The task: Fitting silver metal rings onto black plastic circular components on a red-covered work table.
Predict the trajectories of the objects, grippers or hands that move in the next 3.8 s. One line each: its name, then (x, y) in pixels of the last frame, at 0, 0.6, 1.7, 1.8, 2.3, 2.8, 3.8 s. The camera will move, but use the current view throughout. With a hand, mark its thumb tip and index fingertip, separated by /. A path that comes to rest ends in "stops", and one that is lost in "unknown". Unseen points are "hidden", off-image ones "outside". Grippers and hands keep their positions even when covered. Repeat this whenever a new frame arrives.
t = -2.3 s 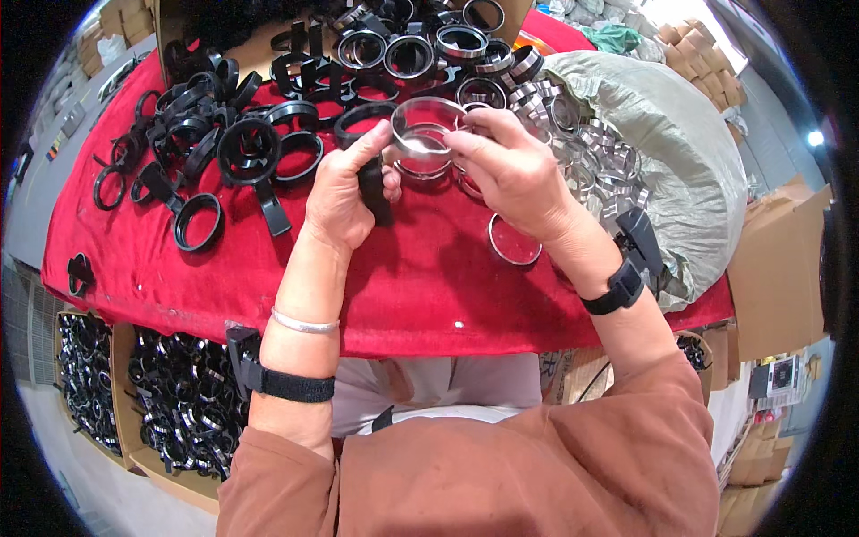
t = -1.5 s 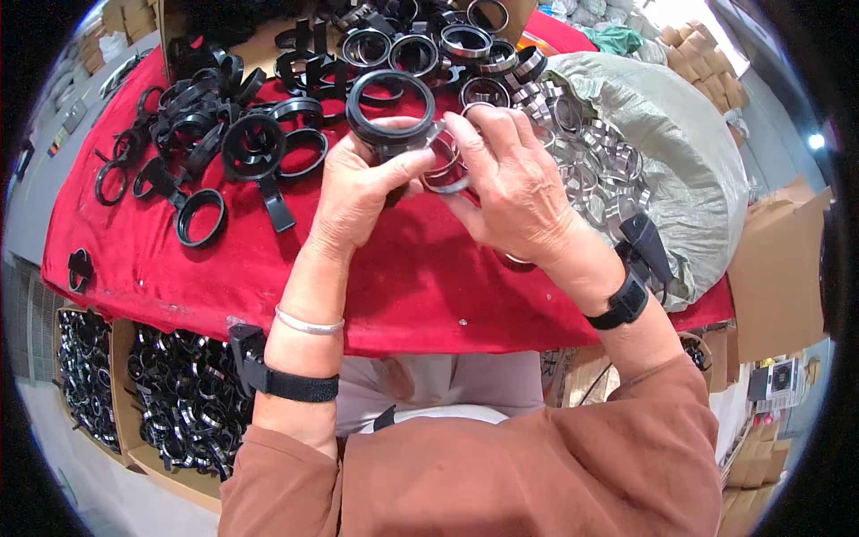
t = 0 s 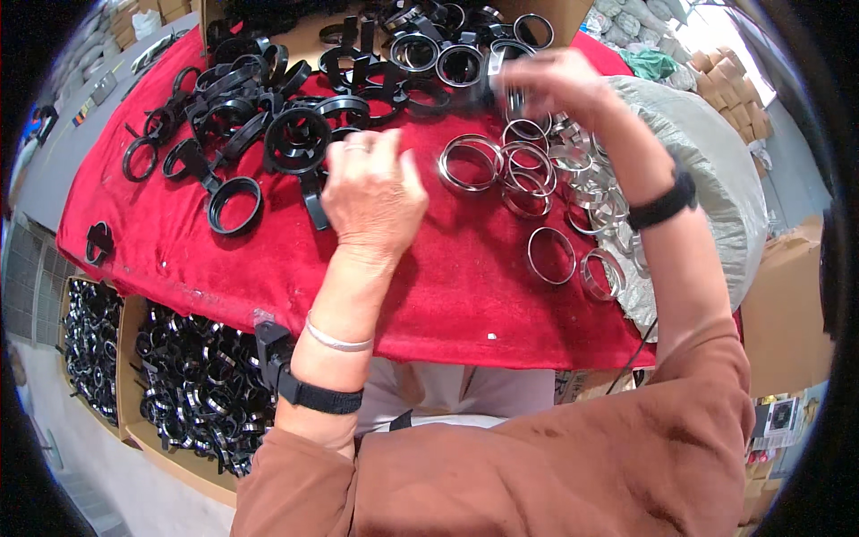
black plastic ring holder with handle: (298, 145) (365, 120) (369, 143) (370, 146) (370, 135) (393, 138) hidden
silver metal ring: (471, 160) (462, 165) (451, 263) (447, 263) (439, 251) (407, 123) hidden
left hand: (401, 156)/(390, 138) (354, 116)/(357, 118) (325, 124)/(379, 110) (326, 126)/(375, 112) (327, 123)/(372, 109) (364, 129)/(386, 100) (337, 142)/(339, 144)
right hand: (492, 78)/(498, 82) (465, 193)/(463, 125) (460, 278)/(457, 206) (456, 282)/(447, 210) (460, 272)/(448, 208) (420, 164)/(435, 94) (403, 66)/(440, 37)

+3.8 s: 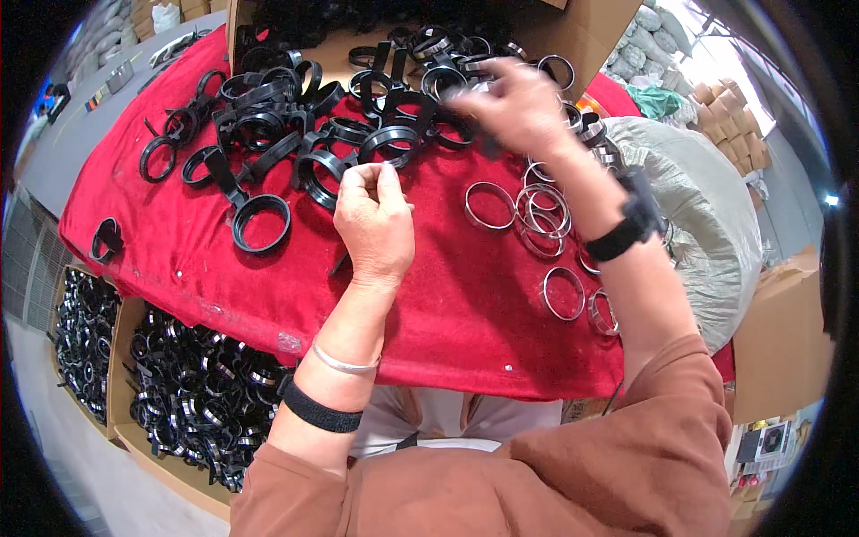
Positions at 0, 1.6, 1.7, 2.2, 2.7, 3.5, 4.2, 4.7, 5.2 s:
black plastic ring holder with handle: (389, 146) (414, 154) (418, 153) (412, 162) (441, 171) (424, 165) (454, 169) (458, 179) (470, 185)
silver metal ring: (490, 205) (509, 207) (510, 200) (494, 209) (477, 222) (470, 216) (522, 175) (470, 171) (475, 179)
left hand: (382, 168)/(382, 169) (429, 176)/(424, 162) (439, 181)/(430, 162) (442, 185)/(439, 175) (450, 202)/(451, 193) (423, 192)/(439, 190) (415, 158)/(453, 148) (434, 168)/(436, 135) (456, 174)/(470, 154)
right hand: (454, 100)/(488, 74) (498, 247)/(533, 172) (499, 239)/(532, 169) (501, 231)/(502, 181) (497, 250)/(480, 196) (482, 246)/(462, 187) (518, 215)/(537, 137) (480, 208)/(489, 130) (479, 218)/(490, 145)

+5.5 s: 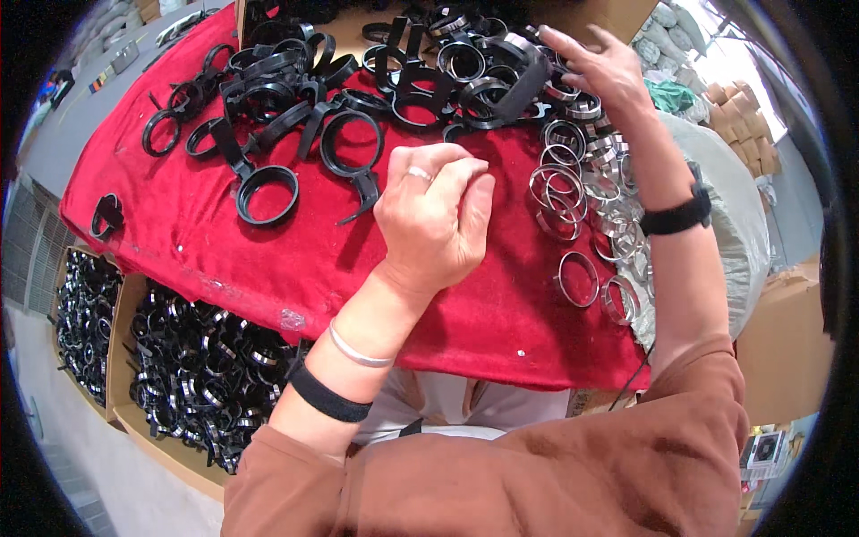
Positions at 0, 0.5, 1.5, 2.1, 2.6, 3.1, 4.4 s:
black plastic ring holder with handle: (352, 145) (338, 134) (577, 254) (583, 255) (570, 269) (579, 287) hidden
silver metal ring: (577, 279) (577, 279) (584, 283) (586, 304) (583, 267) (577, 287) hidden
silver metal ring: (556, 187) (556, 187) (556, 187) (556, 187) (556, 187) (556, 187) (538, 182)
left hand: (482, 174)/(476, 155) (372, 159)/(341, 153) (574, 294)/(559, 270) (575, 276)/(566, 254) (559, 253)/(544, 212) (571, 305)/(557, 237) (410, 20)/(441, 38)
right hand: (539, 43)/(577, 35) (574, 174)/(586, 156) (584, 316)/(617, 258) (593, 317)/(608, 276) (581, 304)/(604, 227) (561, 331)/(601, 250) (555, 185)/(555, 181)

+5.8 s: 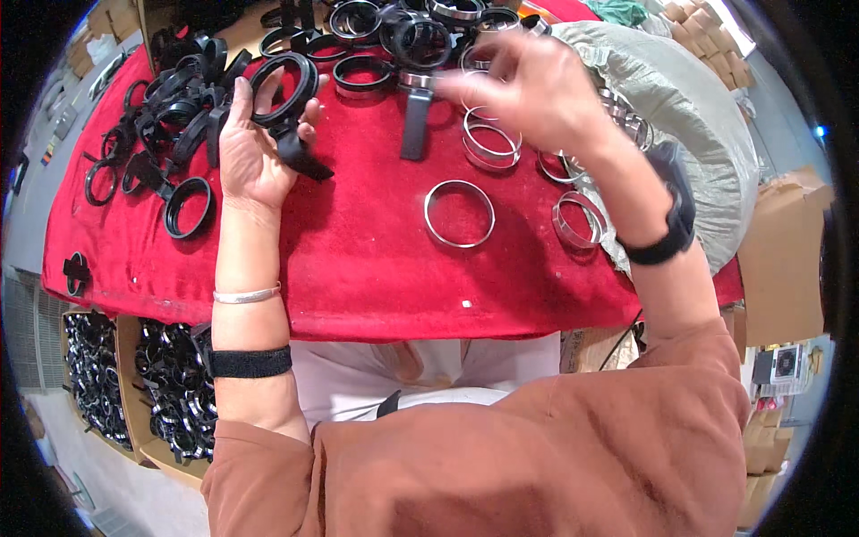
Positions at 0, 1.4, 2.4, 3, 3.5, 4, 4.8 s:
black plastic ring holder with handle: (285, 99) (348, 102) (363, 117) hidden hidden hidden hidden
silver metal ring: (459, 213) (465, 193) (368, 104) hidden hidden hidden hidden
black plastic ring holder with handle: (260, 93) (260, 93) (260, 93) (259, 93) (275, 100) (388, 82) (410, 115)
silver metal ring: (493, 134) hidden hidden (487, 132) (488, 152) (527, 150) (503, 160)
left hand: (242, 81)/(291, 67) (288, 92)/(339, 61) (335, 95)/(370, 79) (250, 101)/(226, 102) (277, 82)/(269, 101) (356, 74)/(391, 77) (421, 126)/(437, 120)
right hand: (443, 107)/(490, 54) (475, 221)/(457, 149) (371, 149)/(378, 68) (472, 140)/(514, 109) (498, 167)/(484, 118) (504, 194)/(550, 111) (494, 195)/(513, 113)

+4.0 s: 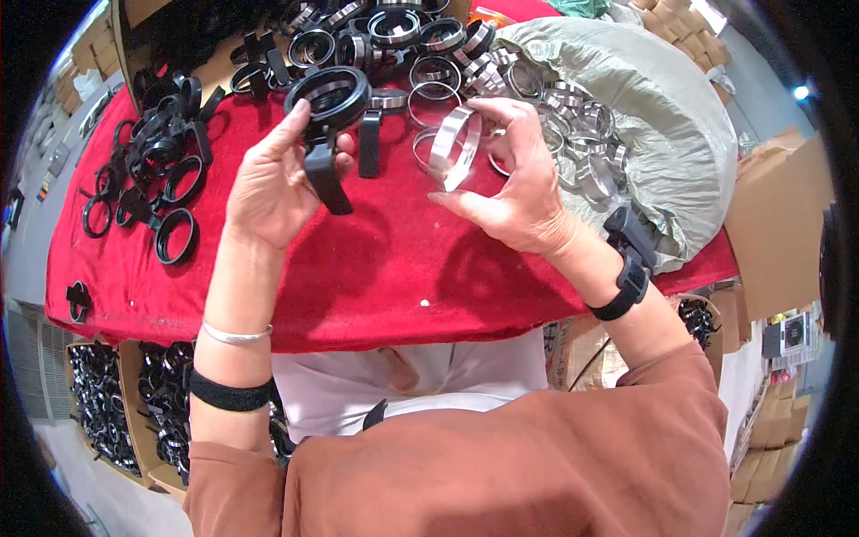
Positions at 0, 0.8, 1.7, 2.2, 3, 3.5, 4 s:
black plastic ring holder with handle: (326, 107) (354, 134) (374, 143) (374, 147) (389, 150) outside hidden
silver metal ring: (455, 148) (441, 162) (410, 172) (417, 126) (393, 143) outside hidden
black plastic ring holder with handle: (320, 93) (320, 93) (320, 93) (320, 93) (320, 93) (320, 93) (312, 74)
left hand: (295, 105)/(329, 103) (360, 142)/(378, 135) (371, 154)/(390, 147) (353, 137)/(374, 121) (366, 142)/(382, 124) (312, 145)/(295, 135) (306, 97)/(309, 100)
right hand: (444, 194)/(475, 107) (438, 196)/(449, 117) (428, 196)/(408, 125) (414, 168)/(417, 89) (396, 186)/(400, 109) (391, 17)/(410, 9) (336, 61)/(338, 54)

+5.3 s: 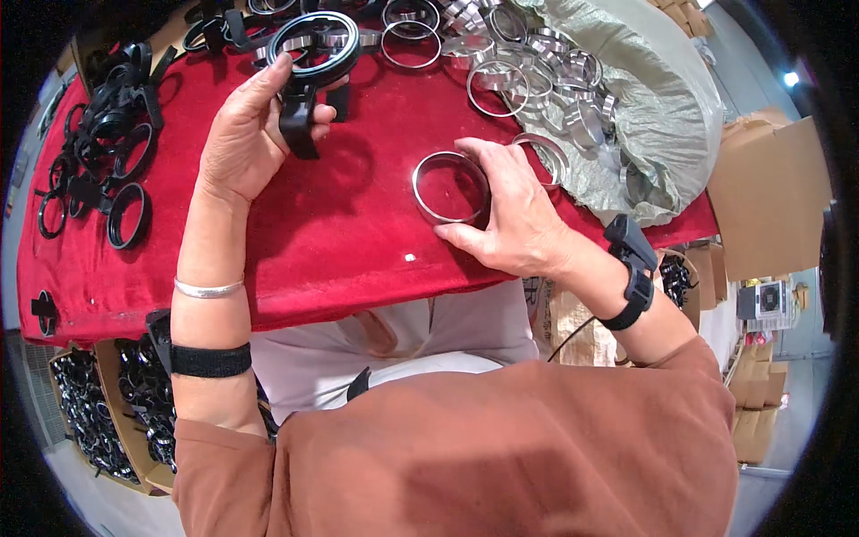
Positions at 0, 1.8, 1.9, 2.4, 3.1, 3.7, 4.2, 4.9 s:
black plastic ring holder with handle: (311, 59) (345, 9) outside hidden hidden hidden hidden hidden
silver metal ring: (450, 188) outside outside hidden hidden hidden hidden hidden
black plastic ring holder with handle: (127, 215) (127, 215) (127, 215) (75, 182) (418, 96) (343, 35) (311, 36) (318, 30)
silver metal ring: hidden hidden hidden hidden (493, 137) (345, 85) (393, 85) (413, 73)
silver metal ring: (540, 161) (540, 161) (540, 161) (540, 161) (499, 144) (465, 131) hidden hidden
left hand: (274, 61)/(319, 58) (203, 141)/(200, 94) (123, 235)/(117, 179) (85, 203)/(94, 181) (450, 130)/(431, 109) (379, 80)/(369, 61) (361, 72)/(341, 47) (375, 72)/(357, 42)
right hand: (452, 227)/(464, 145) outside outside (562, 111)/(575, 97) (483, 183)/(513, 99) (458, 164)/(475, 88) (427, 120)/(421, 100) (431, 111)/(440, 73)

